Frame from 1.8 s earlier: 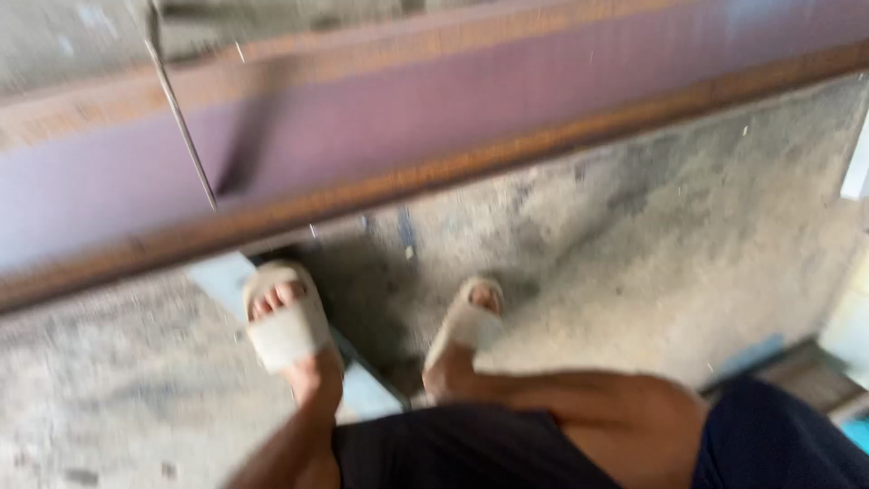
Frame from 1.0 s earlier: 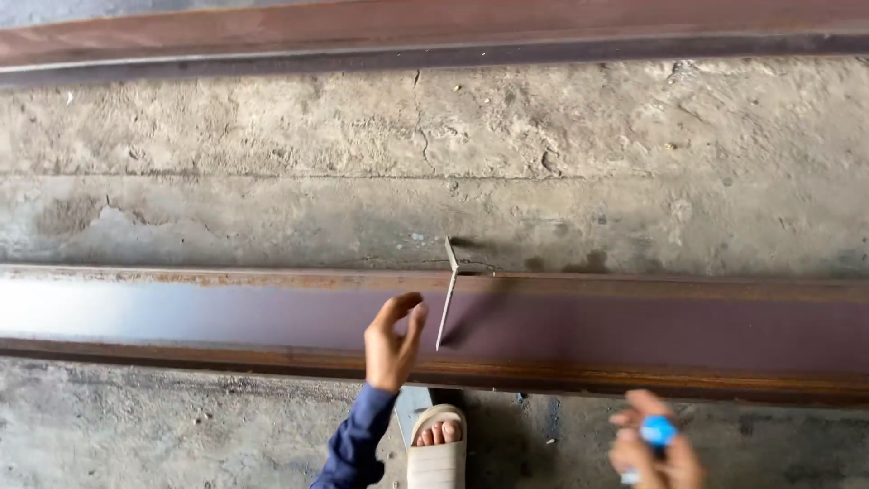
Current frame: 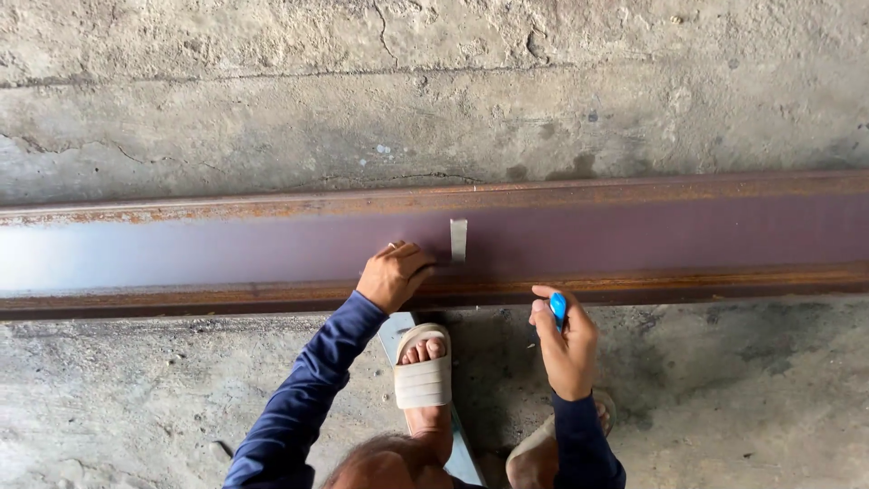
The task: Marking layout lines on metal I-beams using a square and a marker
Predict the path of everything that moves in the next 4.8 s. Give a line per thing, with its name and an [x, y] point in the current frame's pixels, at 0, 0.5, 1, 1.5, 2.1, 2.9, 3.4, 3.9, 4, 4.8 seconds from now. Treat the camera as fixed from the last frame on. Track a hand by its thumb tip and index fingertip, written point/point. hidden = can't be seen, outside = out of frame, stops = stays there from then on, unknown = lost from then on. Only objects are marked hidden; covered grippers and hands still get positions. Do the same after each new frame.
metal try square: [458, 251] [463, 212] [468, 209] [468, 207] [470, 207] [469, 207] [470, 208] [472, 207] [471, 208] [468, 214]
blue paint marker: [558, 311] [495, 229] [500, 214] [500, 214] [503, 214] [505, 217] [506, 217] [550, 217] [543, 233] [485, 241]
left hand: [432, 266]/[429, 261] [437, 223]/[436, 224] [439, 216]/[437, 220] [436, 220]/[430, 223] [435, 218]/[432, 222] [433, 218]/[431, 221] [433, 217]/[431, 222] [433, 218]/[429, 224] [432, 217]/[427, 225] [432, 223]/[426, 231]
right hand: [540, 304]/[537, 290] [478, 227]/[478, 213] [484, 209]/[481, 201] [488, 207]/[483, 205] [489, 206]/[484, 204] [488, 208]/[483, 208] [489, 208]/[482, 207] [529, 207]/[518, 197] [544, 221]/[536, 208] [482, 244]/[490, 234]

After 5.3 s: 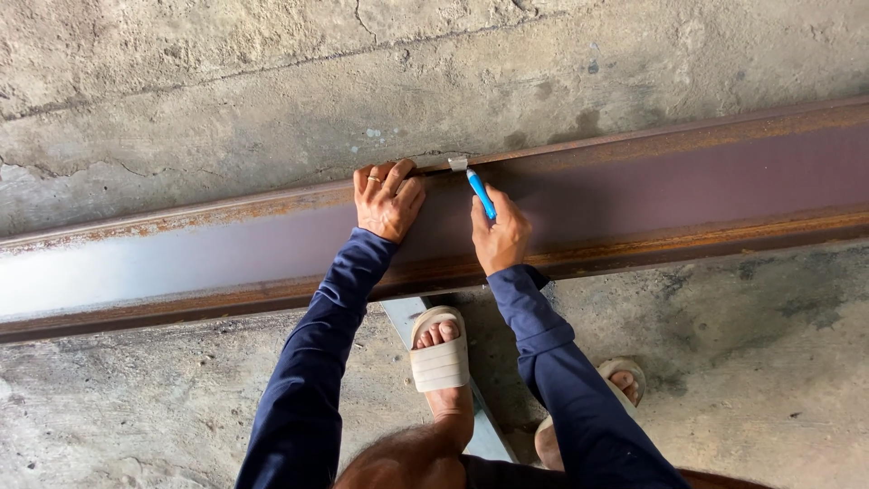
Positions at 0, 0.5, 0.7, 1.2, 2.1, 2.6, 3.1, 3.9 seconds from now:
blue paint marker: [481, 193] [481, 196] [482, 201] [480, 194] [478, 190] [486, 198] [485, 197] [504, 187]
right hand: [477, 196]/[483, 186] [479, 198]/[483, 189] [480, 207]/[487, 196] [475, 197]/[483, 189] [474, 195]/[482, 187] [481, 203]/[488, 193] [482, 203]/[490, 189] [494, 190]/[504, 179]

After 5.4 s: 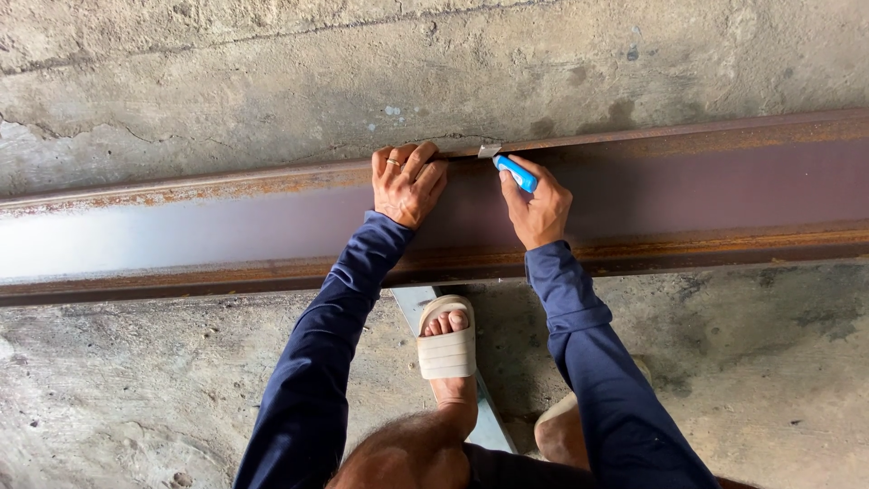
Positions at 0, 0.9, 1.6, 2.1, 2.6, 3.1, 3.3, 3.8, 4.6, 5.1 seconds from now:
metal try square: [487, 151] [488, 152] [488, 151] [486, 151] [487, 147] [487, 237] [493, 263] [502, 249] [503, 249] [507, 256]
blue paint marker: [515, 171] [515, 173] [514, 173] [514, 172] [514, 191] [501, 285] [505, 314] [513, 298] [515, 296] [574, 241]
left hand: [449, 164]/[440, 170] [448, 162]/[439, 172] [446, 162]/[438, 171] [446, 162]/[437, 170] [447, 160]/[437, 168] [447, 230]/[440, 227] [455, 254]/[452, 251] [464, 239]/[467, 238] [468, 238]/[468, 239] [473, 236]/[471, 237]
right hand: [503, 170]/[509, 157] [503, 170]/[508, 157] [503, 170]/[507, 157] [506, 170]/[506, 160] [502, 190]/[499, 176] [489, 286]/[492, 276] [492, 311]/[500, 303] [504, 291]/[502, 277] [505, 290]/[503, 278] [566, 245]/[560, 239]

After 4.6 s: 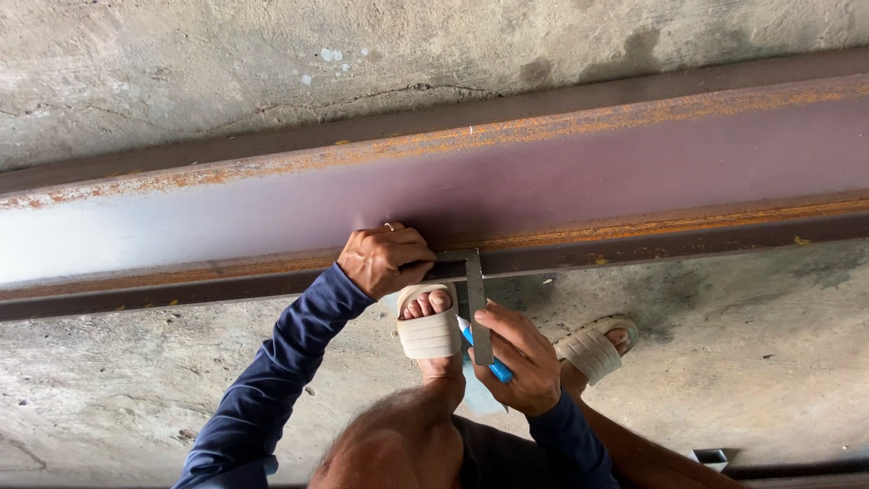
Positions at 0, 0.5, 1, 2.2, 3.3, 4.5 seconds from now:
blue paint marker: [489, 356] [567, 288] [514, 238] [505, 232] [510, 222] [508, 222]
right hand: [477, 346]/[474, 330] [555, 293]/[548, 281] [501, 239]/[508, 241] [499, 232]/[506, 243] [502, 225]/[511, 236] [499, 223]/[511, 233]

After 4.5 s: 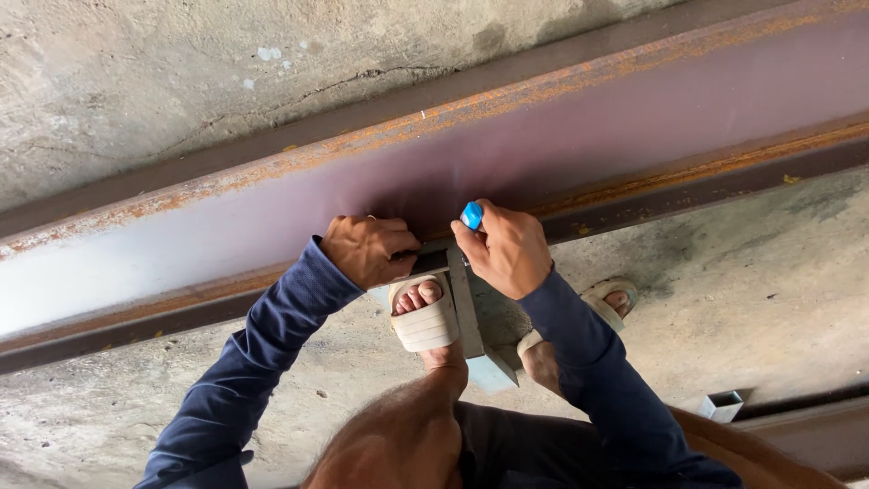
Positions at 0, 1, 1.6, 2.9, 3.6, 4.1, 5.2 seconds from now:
metal try square: [459, 278] [458, 281] [459, 275] [459, 283] [442, 213] [436, 210] [432, 225]
blue paint marker: [471, 217] [468, 221] [505, 222] [479, 235] [478, 264] [472, 197] [435, 195]
left hand: [414, 260]/[403, 252] [416, 261]/[403, 254] [414, 260]/[400, 252] [410, 272]/[408, 256] [413, 259]/[402, 250] [411, 264]/[394, 250] [369, 278]/[353, 268]
right hand: [461, 221]/[476, 229] [461, 223]/[474, 239] [488, 222]/[490, 218] [467, 239]/[477, 238] [462, 273]/[449, 255] [453, 204]/[448, 191] [417, 208]/[450, 204]

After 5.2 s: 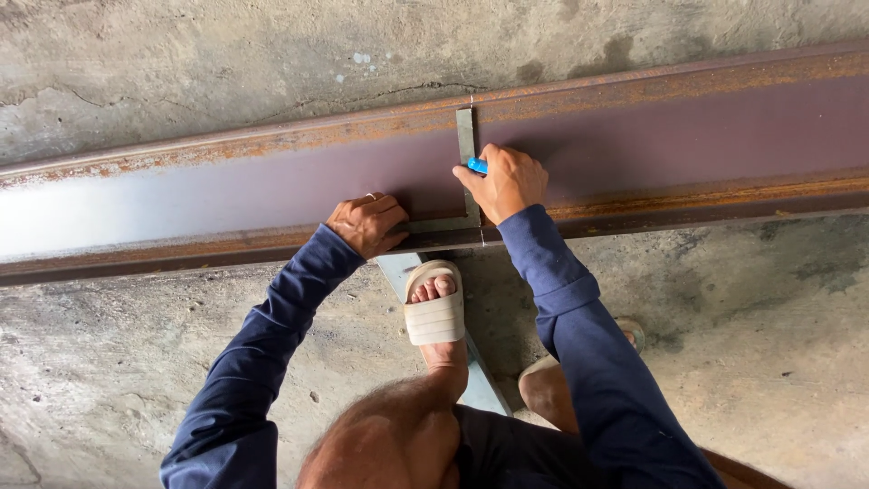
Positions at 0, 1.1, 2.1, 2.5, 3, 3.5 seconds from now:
blue paint marker: [478, 166] [479, 165] [497, 132] [498, 141] [501, 203] [503, 234]
left hand: [409, 233]/[398, 222] [408, 233]/[397, 220] [453, 225]/[470, 166] [459, 204]/[473, 170] [455, 226]/[473, 169] [456, 228]/[474, 167]
right hand: [462, 172]/[488, 177] [461, 170]/[489, 176] [493, 137]/[502, 122] [492, 144]/[499, 131] [497, 203]/[502, 194] [496, 234]/[501, 230]

